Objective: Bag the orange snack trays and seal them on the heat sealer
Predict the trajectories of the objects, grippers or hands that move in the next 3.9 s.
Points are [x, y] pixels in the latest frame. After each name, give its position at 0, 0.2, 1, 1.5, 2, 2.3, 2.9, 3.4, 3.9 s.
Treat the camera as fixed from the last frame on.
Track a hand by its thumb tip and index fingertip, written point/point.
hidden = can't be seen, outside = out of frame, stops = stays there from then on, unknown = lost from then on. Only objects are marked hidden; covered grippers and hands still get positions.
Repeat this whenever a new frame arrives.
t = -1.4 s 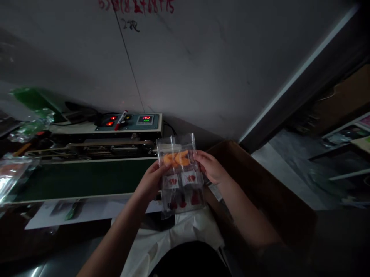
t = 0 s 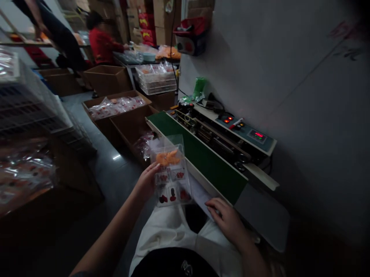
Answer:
clear bagged tray of orange snacks: [172, 174] [168, 170] [194, 186] [193, 182] [183, 155] [171, 154] [160, 128] [153, 167] [178, 174]
left hand: [163, 167]/[165, 163] [159, 163]/[161, 159] [188, 174]/[187, 169] [189, 179]/[184, 162] [180, 157]/[179, 141] [168, 143]/[169, 134] [153, 125]/[150, 124] [150, 168]/[147, 167] [175, 173]/[172, 174]
right hand: [210, 209]/[204, 208] [207, 210]/[202, 211] [208, 172]/[204, 167] [220, 167]/[213, 165] [196, 152]/[195, 154] [189, 140]/[187, 142] [194, 199]/[188, 201] [196, 228]/[192, 226] [199, 235]/[195, 231]

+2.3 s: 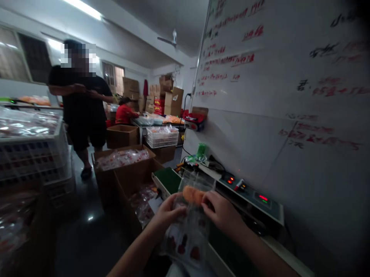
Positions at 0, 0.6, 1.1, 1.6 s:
clear bagged tray of orange snacks: [188, 219] [175, 187] [157, 236] [185, 250]
left hand: [187, 206]/[185, 195] [170, 184]/[166, 182] [154, 237]/[148, 235] [182, 248]/[177, 249]
right hand: [206, 203]/[204, 205] outside outside outside

